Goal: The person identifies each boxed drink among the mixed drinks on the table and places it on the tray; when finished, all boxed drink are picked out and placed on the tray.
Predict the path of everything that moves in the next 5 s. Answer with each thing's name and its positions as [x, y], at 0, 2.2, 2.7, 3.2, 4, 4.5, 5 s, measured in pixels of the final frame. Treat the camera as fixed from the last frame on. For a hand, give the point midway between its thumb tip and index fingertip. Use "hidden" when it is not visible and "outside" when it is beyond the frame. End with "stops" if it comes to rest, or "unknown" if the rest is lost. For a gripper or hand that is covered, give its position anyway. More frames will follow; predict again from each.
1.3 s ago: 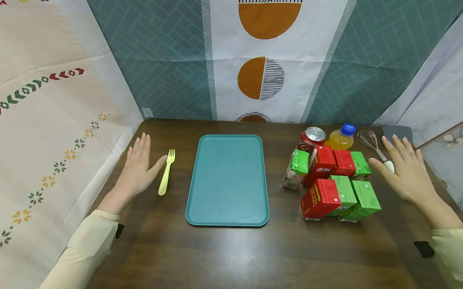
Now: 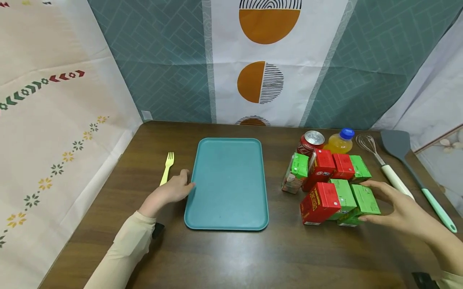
green chrysanthemum tea carton: [361, 205] hidden [318, 241] [233, 183] [212, 144] [205, 142] [205, 141]

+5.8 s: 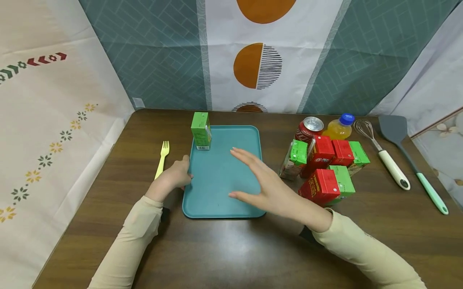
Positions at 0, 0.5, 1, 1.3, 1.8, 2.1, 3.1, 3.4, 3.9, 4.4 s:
green chrysanthemum tea carton: [342, 184] [342, 184] [342, 184] [342, 184] [342, 184] [342, 185] [351, 213] [350, 236] [299, 223] [254, 161]
right hand: [228, 173] [296, 200] [337, 199] [342, 190] [338, 186] [339, 187] [350, 213] [344, 231] [300, 222] [252, 154]

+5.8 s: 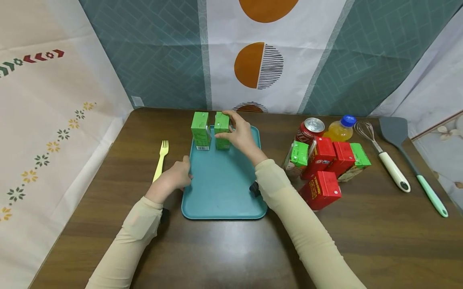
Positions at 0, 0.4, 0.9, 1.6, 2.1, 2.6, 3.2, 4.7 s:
green-topped patterned drink carton: [357, 161] [357, 161] [357, 161] [357, 161] [357, 161] [357, 161] [358, 161] [392, 162]
right hand: [216, 124] [214, 122] [214, 123] [232, 146] [305, 167] [361, 160] [357, 158] [386, 160]

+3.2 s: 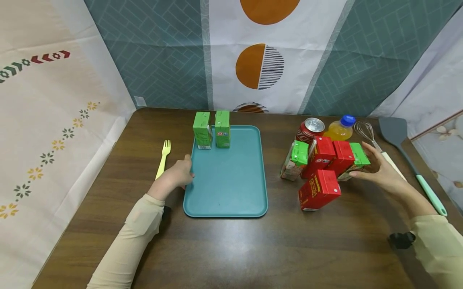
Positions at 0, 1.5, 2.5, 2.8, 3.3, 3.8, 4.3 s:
green-topped patterned drink carton: [357, 160] [387, 157] [312, 133] [280, 127] [245, 131] [244, 133] [246, 129]
right hand: [356, 157] [384, 158] [310, 132] [275, 122] [244, 126] [242, 128] [245, 125]

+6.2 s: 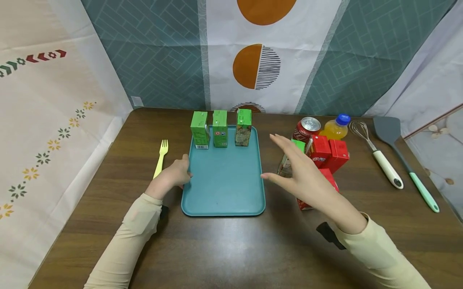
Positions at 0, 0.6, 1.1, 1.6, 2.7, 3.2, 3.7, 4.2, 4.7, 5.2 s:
red drink carton: [322, 185] [322, 185] [314, 189] [293, 177] [211, 148] [197, 149] stops
right hand: [266, 155] [322, 184] [316, 190] [297, 177] [208, 141] [193, 142] [210, 140] [286, 153] [331, 153] [333, 152]

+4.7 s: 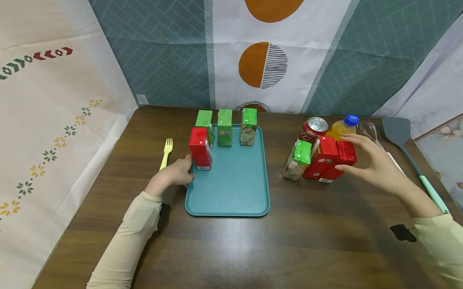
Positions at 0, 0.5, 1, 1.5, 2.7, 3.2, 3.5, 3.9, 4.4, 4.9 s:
red drink carton: [340, 161] [342, 161] [348, 166] [354, 182] [250, 162] [228, 152] stops
right hand: [338, 155] [341, 154] [353, 161] [358, 177] [247, 157] [222, 144] [219, 142] [219, 142] [228, 150] [267, 160]

